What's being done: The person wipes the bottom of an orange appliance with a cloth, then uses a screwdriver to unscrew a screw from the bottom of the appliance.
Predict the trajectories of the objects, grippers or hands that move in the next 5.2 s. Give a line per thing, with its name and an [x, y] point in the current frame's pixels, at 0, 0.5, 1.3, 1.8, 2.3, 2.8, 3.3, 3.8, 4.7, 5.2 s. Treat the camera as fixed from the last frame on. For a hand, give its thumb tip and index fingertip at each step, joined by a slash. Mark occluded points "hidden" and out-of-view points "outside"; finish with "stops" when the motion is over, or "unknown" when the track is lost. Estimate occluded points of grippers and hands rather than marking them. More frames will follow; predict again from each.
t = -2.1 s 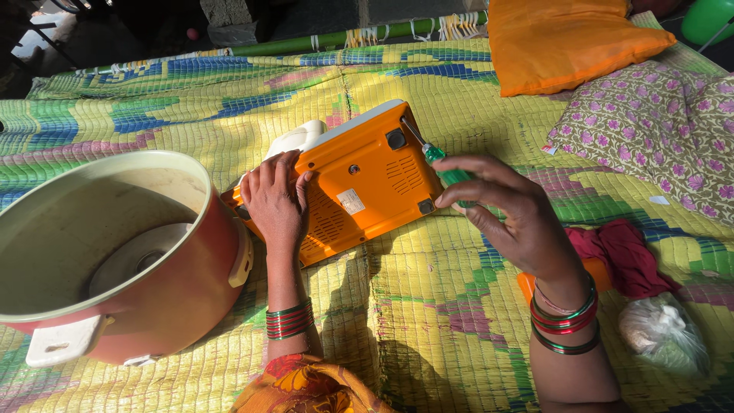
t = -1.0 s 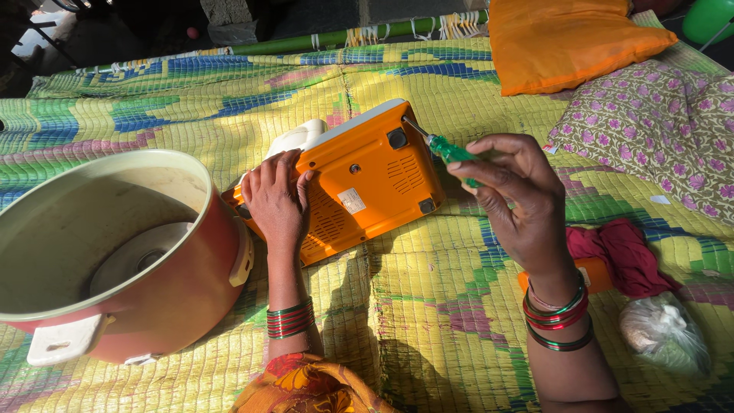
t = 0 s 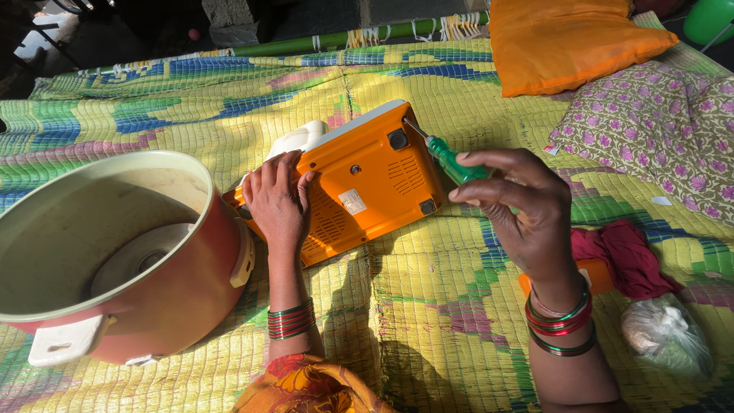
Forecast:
green-handled screwdriver: [444, 154] [444, 156] [452, 148] [451, 150] [450, 149] [448, 153] [453, 140] [447, 143] [450, 143] [453, 143]
right hand: [463, 188]/[457, 181] [468, 200]/[463, 193] [467, 186]/[474, 162] [475, 187]/[469, 163] [478, 179]/[489, 139] [488, 188]/[469, 172] [488, 169]/[468, 151] [467, 176]/[469, 148] [465, 177]/[471, 168] [474, 177]/[486, 155]

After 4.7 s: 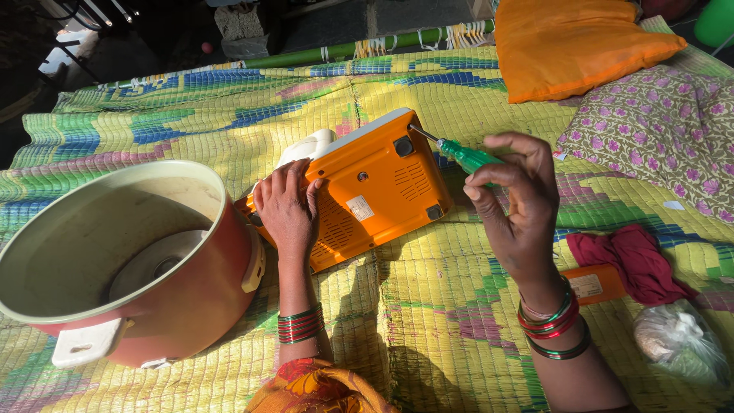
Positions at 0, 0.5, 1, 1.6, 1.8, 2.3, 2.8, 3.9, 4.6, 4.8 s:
green-handled screwdriver: [454, 151] [457, 151] [445, 164] [451, 163] [449, 164] [469, 157] [453, 158] [422, 178] [444, 165] [446, 163]
right hand: [469, 185]/[475, 176] [478, 185]/[490, 163] [468, 204]/[459, 183] [467, 194]/[458, 176] [469, 198]/[458, 179] [479, 181]/[492, 160] [462, 185]/[467, 165] [441, 220]/[417, 218] [448, 196]/[458, 188] [447, 196]/[462, 182]

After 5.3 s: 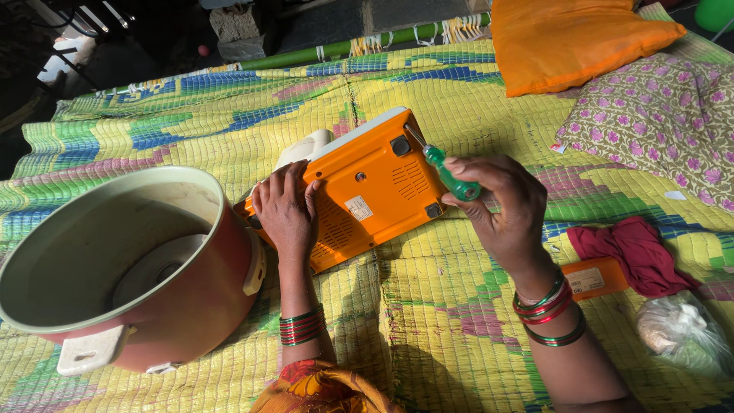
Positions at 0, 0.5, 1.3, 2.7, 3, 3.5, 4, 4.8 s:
green-handled screwdriver: [439, 162] [448, 148] [454, 146] [440, 158] [456, 150] [453, 151] [456, 153] [436, 251]
right hand: [445, 196]/[460, 172] [474, 179]/[464, 173] [474, 185]/[477, 169] [462, 194]/[455, 181] [478, 173]/[478, 165] [476, 188]/[474, 173] [486, 189]/[477, 166] [427, 239]/[458, 261]

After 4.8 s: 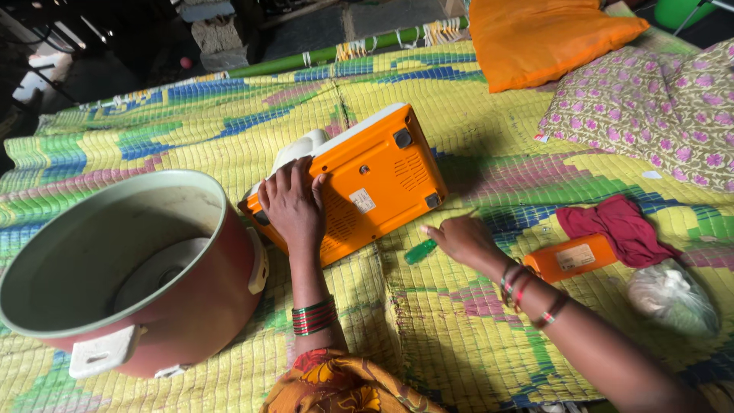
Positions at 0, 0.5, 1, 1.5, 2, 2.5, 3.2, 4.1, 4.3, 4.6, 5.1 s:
green-handled screwdriver: [434, 241] [426, 237] [441, 241] [482, 195] [474, 170] [457, 157] [447, 149] [442, 156] [450, 151] [450, 139] [453, 141]
right hand: [425, 229]/[455, 249] [422, 232]/[449, 238] [427, 224]/[439, 231] [482, 200]/[476, 178] [480, 188]/[475, 156] [464, 173]/[458, 145] [455, 162]/[448, 142] [443, 172]/[450, 146] [460, 178]/[462, 137] [457, 158]/[465, 141] [457, 167]/[470, 143]

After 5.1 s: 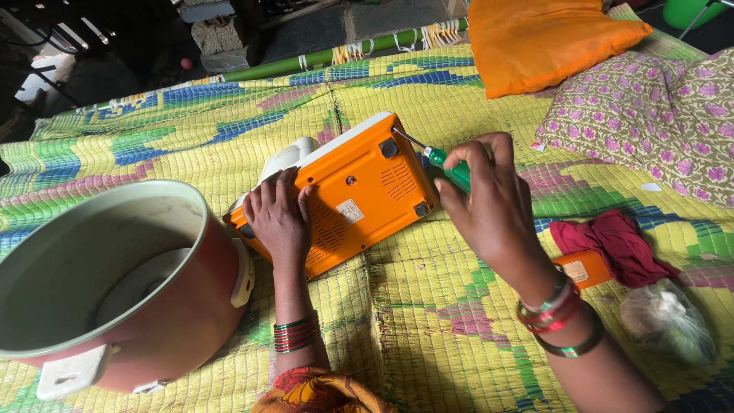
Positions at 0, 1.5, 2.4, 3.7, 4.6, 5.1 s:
right hand: [441, 185]/[454, 161] [449, 167]/[463, 148] [446, 181]/[451, 152] [453, 185]/[443, 166] [450, 194]/[451, 166] [460, 202]/[447, 174]

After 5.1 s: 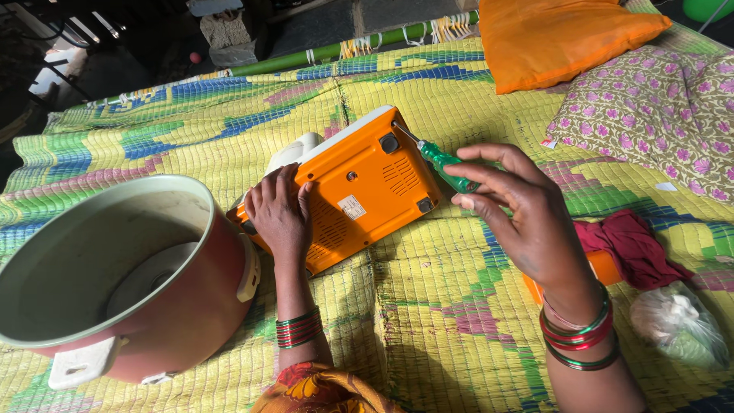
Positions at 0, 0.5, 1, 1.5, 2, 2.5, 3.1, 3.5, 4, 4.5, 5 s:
right hand: [465, 198]/[453, 170] [447, 198]/[439, 180] [457, 174]/[468, 148] [459, 182]/[463, 158] [460, 203]/[445, 178] [447, 178]/[463, 152] [459, 180]/[459, 158] [444, 179]/[447, 148] [464, 175]/[454, 149] [437, 165]/[457, 152] [459, 180]/[448, 154]

